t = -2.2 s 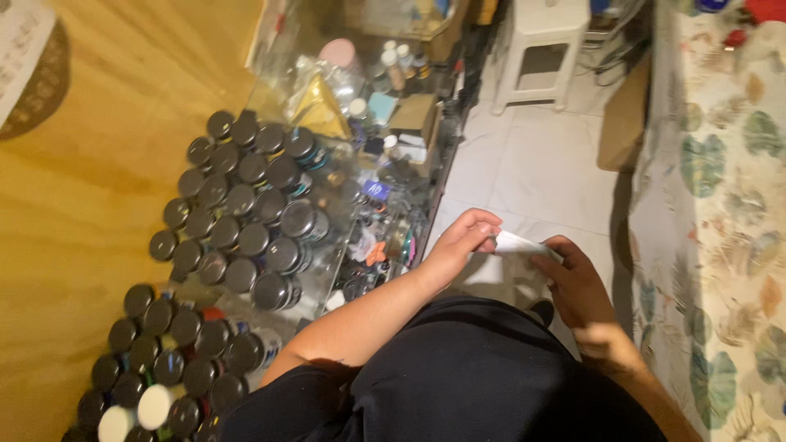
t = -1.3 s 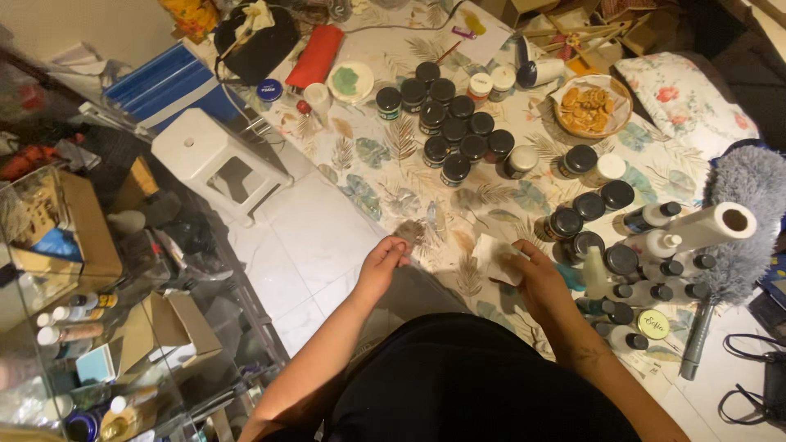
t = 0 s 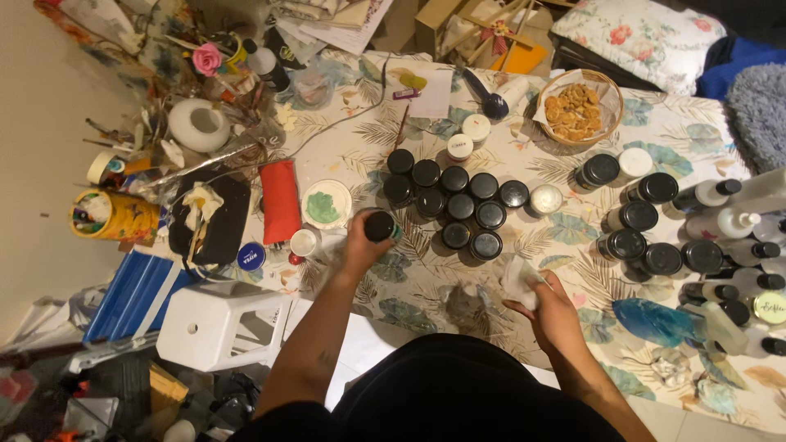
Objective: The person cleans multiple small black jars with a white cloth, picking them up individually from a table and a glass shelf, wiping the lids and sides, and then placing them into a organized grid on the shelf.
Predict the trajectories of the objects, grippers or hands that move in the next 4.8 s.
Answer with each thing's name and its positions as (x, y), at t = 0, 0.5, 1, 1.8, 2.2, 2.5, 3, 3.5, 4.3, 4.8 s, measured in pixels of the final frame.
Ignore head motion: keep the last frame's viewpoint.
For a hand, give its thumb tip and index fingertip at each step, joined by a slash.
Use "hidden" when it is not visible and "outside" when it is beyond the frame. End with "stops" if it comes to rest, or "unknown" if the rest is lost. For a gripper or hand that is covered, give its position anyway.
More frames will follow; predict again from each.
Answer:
white cloth: (519, 282) (463, 295) outside outside outside outside outside outside (528, 355) (550, 313)
black-lidded mint green jar: (381, 227) (475, 334) outside outside outside outside outside hidden hidden hidden
left hand: (394, 247)/(373, 215) (473, 340)/(447, 286) outside outside outside outside outside outside (443, 417)/(426, 384) (391, 223)/(374, 208)
right hand: (529, 281)/(533, 280) (497, 323)/(471, 291) outside outside outside outside outside outside (536, 348)/(520, 331) (554, 306)/(552, 290)

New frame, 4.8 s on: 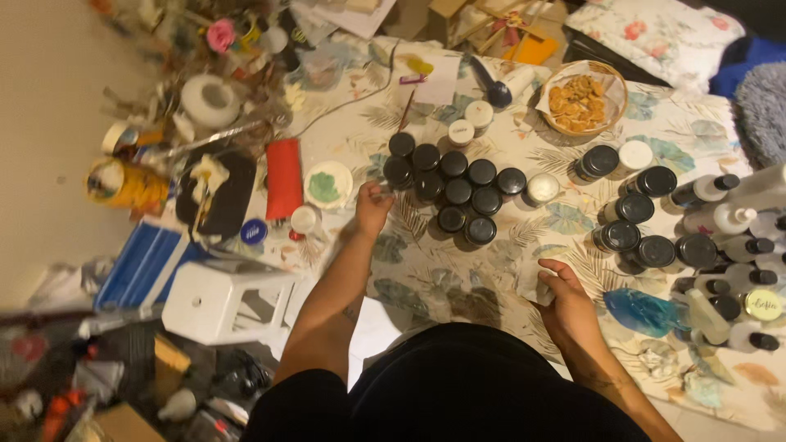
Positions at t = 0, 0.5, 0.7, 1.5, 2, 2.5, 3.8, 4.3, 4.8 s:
white cloth: (538, 284) (517, 274) (512, 261) (444, 328) outside outside outside outside outside
black-lidded paint jar: (398, 171) (398, 167) (393, 173) (470, 365) outside outside outside outside outside
left hand: (391, 197)/(376, 182) (408, 183)/(390, 157) (405, 190)/(383, 164) (484, 338)/(456, 294) outside outside outside outside outside
right hand: (542, 276)/(541, 262) (529, 275)/(538, 260) (519, 260)/(527, 244) (477, 336)/(457, 332) outside outside outside outside outside

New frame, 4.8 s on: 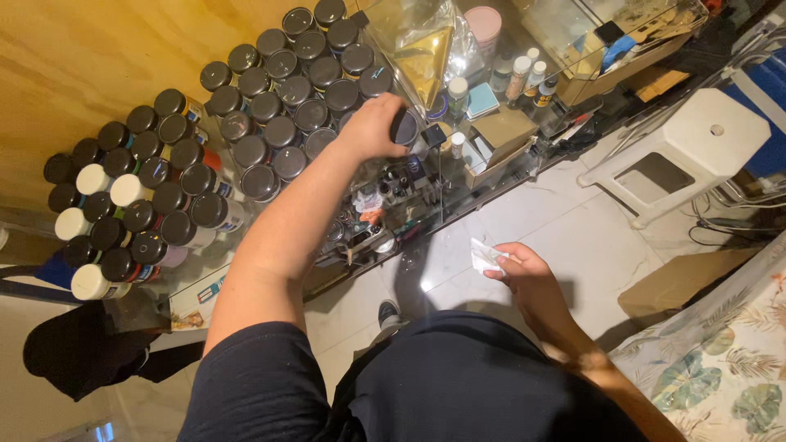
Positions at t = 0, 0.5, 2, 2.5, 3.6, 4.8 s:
white cloth: (486, 258) (496, 264) outside outside outside outside
left hand: (404, 155)/(405, 107) (396, 143)/(393, 94) (618, 365)/(631, 368) outside outside outside
right hand: (499, 259)/(492, 251) (508, 265)/(500, 256) outside outside outside outside

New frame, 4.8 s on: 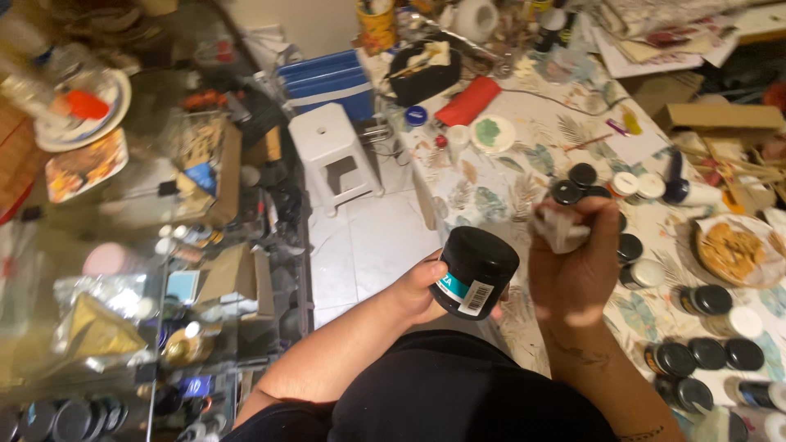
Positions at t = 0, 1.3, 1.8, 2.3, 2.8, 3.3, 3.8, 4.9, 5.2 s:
white cloth: (559, 227) (170, 339) (123, 374) (120, 436) outside outside outside outside outside
black jar with teal label: (473, 273) (111, 373) (139, 399) outside outside outside outside outside outside
left hand: (443, 274)/(499, 258) (161, 381)/(93, 360) (191, 387)/(129, 379) outside outside outside outside outside outside
right hand: (616, 207)/(585, 208) (154, 364)/(158, 328) (146, 374)/(122, 376) (104, 419)/(119, 437) outside outside outside outside outside

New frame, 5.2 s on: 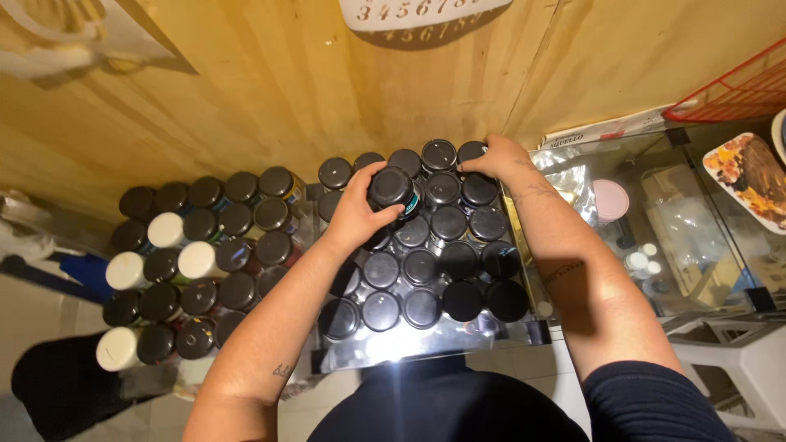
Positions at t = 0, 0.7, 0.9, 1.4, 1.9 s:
white cloth: (498, 151) (494, 138) (493, 134) (451, 142) hidden
black jar with teal label: (394, 192) (401, 204) (397, 206) (385, 208) (382, 213)
black-lidded paint jar: (474, 155) (493, 148) (489, 150) (502, 142) hidden
black-lidded paint jar: (438, 156) (438, 156) (438, 156) (440, 152) (458, 153)
left hand: (402, 209)/(385, 162) (411, 219)/(389, 177) (408, 221)/(385, 179) (397, 223)/(369, 183) (395, 229)/(368, 187)
right hand: (457, 170)/(485, 149) (480, 159)/(506, 141) (477, 147)/(497, 129) (433, 164)/(459, 144) (447, 162)/(475, 140)

